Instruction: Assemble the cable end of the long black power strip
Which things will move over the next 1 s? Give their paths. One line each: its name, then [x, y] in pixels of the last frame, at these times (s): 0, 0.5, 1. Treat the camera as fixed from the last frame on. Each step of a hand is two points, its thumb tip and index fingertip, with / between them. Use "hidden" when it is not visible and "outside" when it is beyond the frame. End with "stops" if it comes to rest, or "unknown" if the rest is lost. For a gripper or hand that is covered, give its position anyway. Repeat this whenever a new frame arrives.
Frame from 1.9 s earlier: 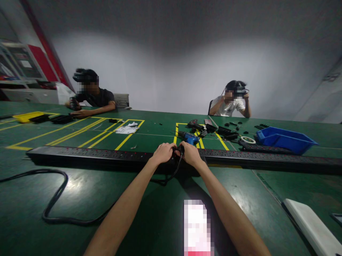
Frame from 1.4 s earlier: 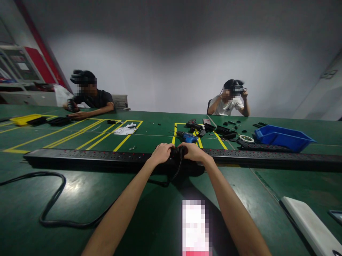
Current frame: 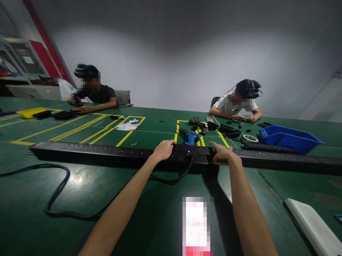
right hand: [215, 160]/[210, 143] [213, 159]/[211, 148] [207, 159]/[204, 148]

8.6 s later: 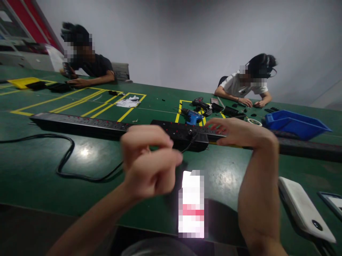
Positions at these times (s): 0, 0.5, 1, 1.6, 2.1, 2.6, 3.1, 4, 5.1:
left hand: [176, 133]/[180, 130] [186, 139]/[199, 133] [181, 124]/[183, 119] [182, 122]/[180, 119] [183, 124]/[182, 119] [183, 125]/[182, 120] [184, 125]/[183, 120] [184, 126]/[182, 121] [179, 120]/[179, 123]

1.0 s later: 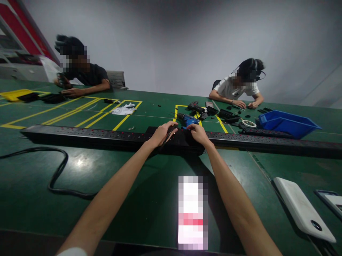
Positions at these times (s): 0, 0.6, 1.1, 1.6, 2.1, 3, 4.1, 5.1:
right hand: [193, 131]/[186, 129] [194, 132]/[187, 131] [194, 132]/[187, 131] [194, 132]/[186, 131] [194, 132]/[186, 131] [194, 132]/[186, 131] [171, 122]/[172, 124] [174, 125]/[177, 124]

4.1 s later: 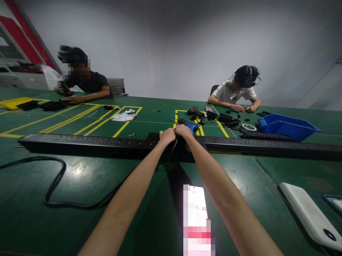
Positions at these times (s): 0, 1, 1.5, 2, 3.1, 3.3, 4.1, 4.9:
left hand: [176, 131]/[176, 134] [175, 135]/[175, 135] [174, 134]/[175, 134] [174, 133]/[174, 135] [174, 131]/[174, 134] [175, 132]/[175, 134] [169, 137]/[177, 129] [168, 137]/[176, 134]
right hand: [172, 128]/[173, 129] [175, 130]/[178, 129] [174, 130]/[178, 130] [185, 124]/[182, 128] [184, 131]/[185, 130] [186, 128]/[184, 129] [188, 132]/[183, 129] [192, 132]/[187, 130]

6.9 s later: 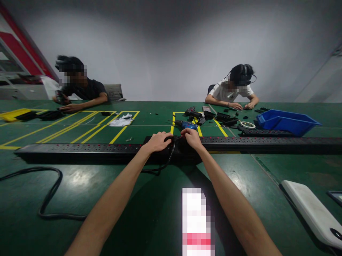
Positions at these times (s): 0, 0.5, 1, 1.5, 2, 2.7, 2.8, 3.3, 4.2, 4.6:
right hand: [186, 135]/[181, 134] [185, 135]/[180, 134] [184, 136]/[179, 133] [174, 143]/[173, 137] [174, 140]/[175, 136] [174, 136]/[172, 136] [174, 137]/[172, 136] [174, 140]/[173, 136] [177, 139]/[173, 135] [171, 138]/[175, 135]

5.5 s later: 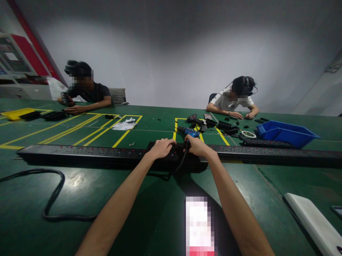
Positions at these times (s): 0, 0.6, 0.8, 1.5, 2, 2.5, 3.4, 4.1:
right hand: [186, 150]/[185, 141] [202, 152]/[200, 156] [208, 152]/[200, 145] [215, 158]/[207, 146] [214, 158]/[206, 146] [209, 156]/[200, 146] stops

